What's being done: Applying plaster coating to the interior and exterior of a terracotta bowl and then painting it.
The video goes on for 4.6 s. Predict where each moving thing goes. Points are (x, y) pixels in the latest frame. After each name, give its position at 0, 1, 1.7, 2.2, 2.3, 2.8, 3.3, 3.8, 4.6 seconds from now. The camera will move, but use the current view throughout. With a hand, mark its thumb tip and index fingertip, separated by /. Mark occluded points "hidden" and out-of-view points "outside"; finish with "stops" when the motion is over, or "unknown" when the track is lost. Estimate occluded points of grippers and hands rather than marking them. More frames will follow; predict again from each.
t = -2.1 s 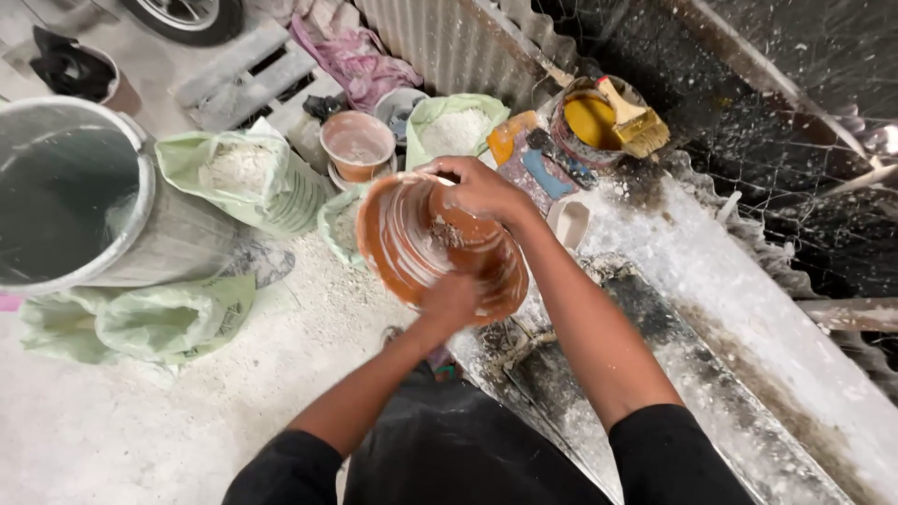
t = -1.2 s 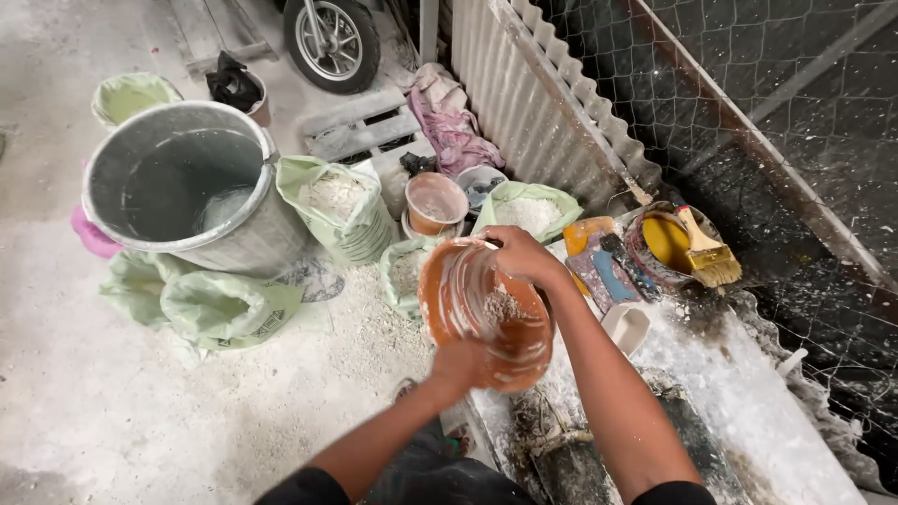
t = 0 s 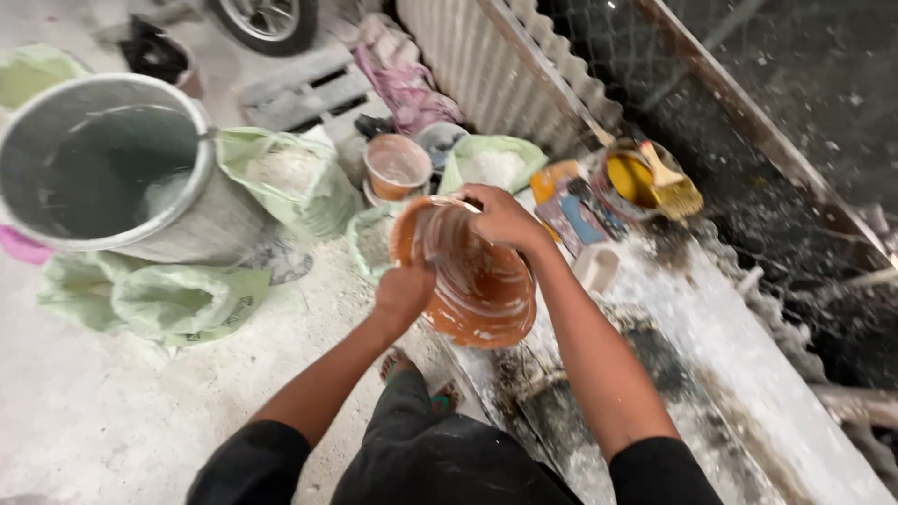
terracotta-colored bucket: (464, 272) (454, 260) (411, 224) (417, 246) (420, 245) (427, 245) (462, 191) (460, 248) (458, 218)
purple-handled scraper: hidden (378, 296) (348, 263) (326, 240) (333, 218) (333, 213) (456, 210) (451, 246) (443, 299)
left hand: (427, 279)/(426, 280) (434, 299)/(432, 287) (402, 271)/(409, 262) (379, 246)/(383, 242) (382, 234)/(387, 229) (386, 224)/(389, 225) (437, 212)/(440, 216) (431, 280)/(439, 277) (489, 263)/(479, 273)
right hand: (473, 219)/(456, 203) (416, 233)/(406, 213) (375, 185)/(366, 176) (395, 184)/(390, 178) (395, 183)/(392, 178) (407, 180)/(407, 176) (499, 242)/(541, 225) (504, 250)/(554, 206) (512, 196)/(517, 195)

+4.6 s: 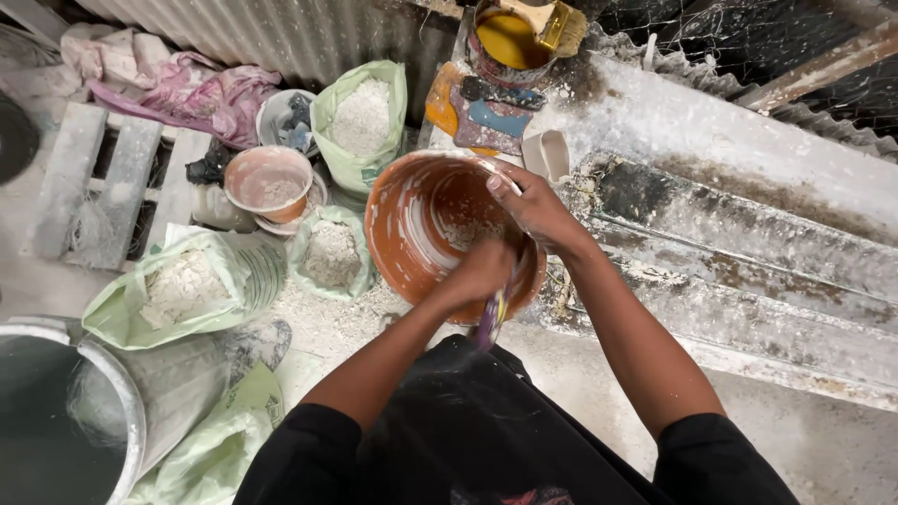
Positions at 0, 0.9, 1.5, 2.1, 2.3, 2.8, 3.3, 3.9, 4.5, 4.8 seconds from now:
terracotta-colored bucket: (455, 236) (451, 240) (448, 248) (444, 240) (438, 239) (442, 234) (443, 244) (441, 238) stops
purple-handled scraper: (495, 302) (486, 302) (477, 309) (474, 292) (504, 278) (485, 256) (469, 288) (433, 315) (424, 337) (467, 336)
left hand: (502, 242)/(500, 255) (509, 271)/(502, 288) (493, 265)/(499, 252) (505, 244)/(503, 235) (505, 231)/(504, 219) (490, 206)/(493, 204) (489, 224)/(491, 221) (470, 262)/(473, 258) (466, 269)/(459, 282) (498, 294)/(488, 293)
right hand: (488, 182)/(478, 170) (488, 183)/(473, 171) (468, 200)/(454, 174) (448, 187)/(433, 169) (438, 185)/(424, 172) (439, 172)/(424, 164) (427, 192)/(410, 175) (432, 178)/(417, 165) (429, 178)/(413, 165) (426, 171)/(415, 159)

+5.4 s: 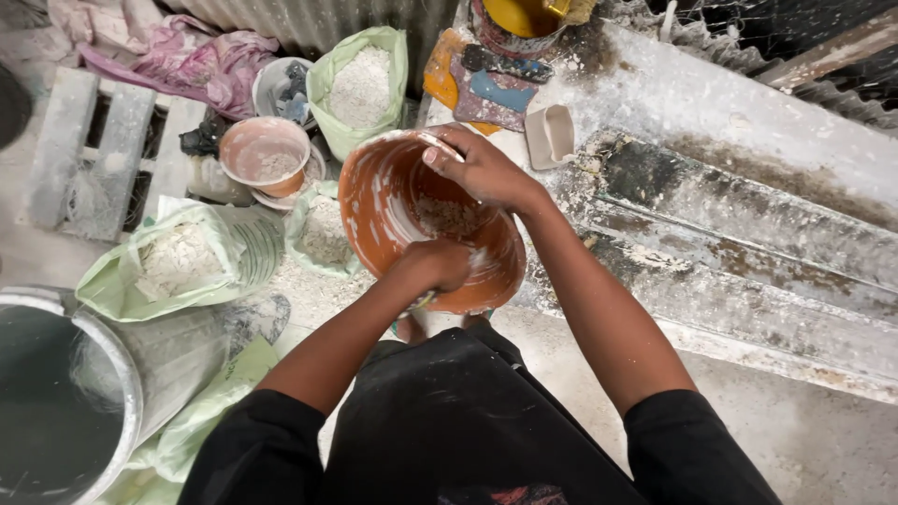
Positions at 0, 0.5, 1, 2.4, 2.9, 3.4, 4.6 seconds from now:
terracotta-colored bucket: (432, 220) (430, 219) (428, 214) (409, 225) (414, 230) (413, 230) (403, 227)
purple-handled scraper: (421, 302) (468, 309) hidden hidden hidden hidden hidden
left hand: (482, 266)/(467, 271) (498, 256)/(486, 272) (420, 261)/(415, 262) (424, 259)/(419, 264) (387, 232)/(385, 236) (411, 251)/(411, 251) (363, 208)/(360, 208)
right hand: (427, 155)/(420, 139) (417, 155)/(409, 139) (429, 145)/(421, 130) (390, 164)/(388, 144) (399, 173)/(390, 154) (395, 171)/(384, 151) (385, 164)/(382, 150)

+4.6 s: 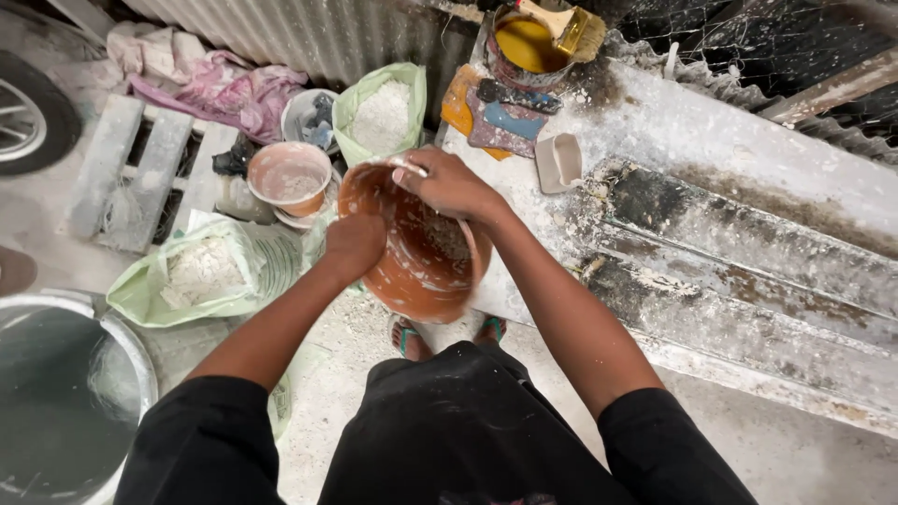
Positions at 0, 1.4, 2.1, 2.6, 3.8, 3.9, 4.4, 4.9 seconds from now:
terracotta-colored bucket: (414, 240) (420, 250) (420, 248) (425, 242) (508, 267) (500, 263) (486, 237) (505, 228)
purple-handled scraper: hidden (342, 300) hidden hidden (477, 278) (485, 287) (532, 242) (525, 280)
left hand: (378, 223)/(375, 223) (380, 244)/(375, 245) (435, 280)/(423, 278) (454, 303)/(432, 295) (496, 257)/(491, 250) (502, 247)/(500, 258) (525, 238)/(531, 230) (531, 248)/(519, 254)
right hand: (398, 179)/(396, 167) (393, 189)/(394, 170) (397, 188)/(397, 169) (408, 183)/(405, 166) (560, 210)/(574, 191) (552, 208)/(550, 188) (564, 201)/(558, 176) (557, 173)/(537, 149)

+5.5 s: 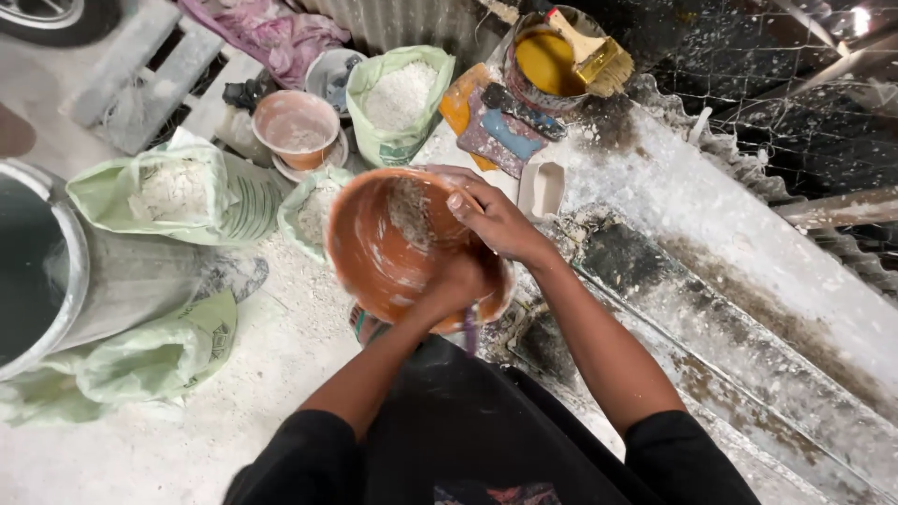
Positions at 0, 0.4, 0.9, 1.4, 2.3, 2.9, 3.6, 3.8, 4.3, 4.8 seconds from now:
terracotta-colored bucket: (418, 250) (421, 260) (414, 261) (408, 260) (403, 260) (401, 250) (403, 259) (400, 252) (392, 251) (378, 259)
purple-handled scraper: (470, 318) (464, 321) (488, 281) (443, 300) (489, 294) (429, 273) (406, 280) (386, 273) (333, 253) hidden
left hand: (493, 257)/(494, 248) (483, 240)/(484, 240) (471, 230)/(477, 220) (461, 246)/(462, 238) (465, 251)/(464, 252) (432, 238)/(434, 240) (451, 230)/(455, 223) (448, 240)/(444, 227) (388, 232)/(388, 230) (384, 234)/(385, 210)
right hand: (449, 202)/(431, 182) (443, 221)/(421, 201) (432, 211)/(408, 197) (398, 214)/(374, 193) (396, 203)/(377, 184) (393, 185)/(377, 174) (378, 206)/(361, 191) (377, 197)/(364, 180) (362, 187)/(357, 176) (351, 189)/(353, 174)

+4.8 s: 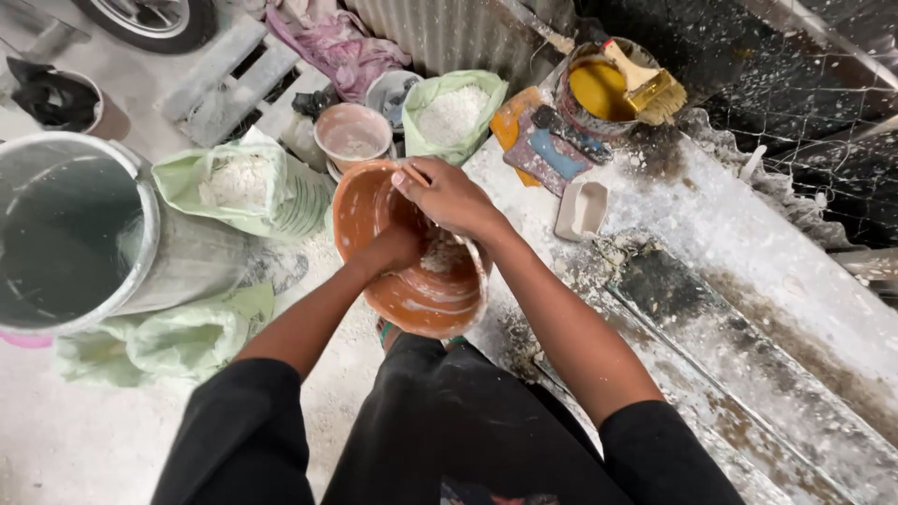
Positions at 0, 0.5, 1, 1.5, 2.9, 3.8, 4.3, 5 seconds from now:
terracotta-colored bucket: (411, 248) (414, 246) (407, 244) (425, 241) (419, 257) (535, 225) (568, 212) (575, 221)
purple-handled scraper: hidden hidden hidden (376, 211) (440, 379) (379, 274) (410, 275) (453, 276)
left hand: (419, 231)/(423, 209) (414, 220)/(411, 221) (421, 255)/(414, 250) (428, 218)/(423, 220) (465, 303)/(456, 310) (386, 231)/(371, 228) (426, 270)/(412, 249) (451, 261)/(465, 262)
right hand: (396, 178)/(400, 166) (397, 179)/(402, 167) (397, 174)/(398, 164) (427, 171)/(419, 168) (453, 198)/(442, 181) (614, 247)/(615, 225) (658, 242)/(660, 211) (667, 253)/(677, 220)

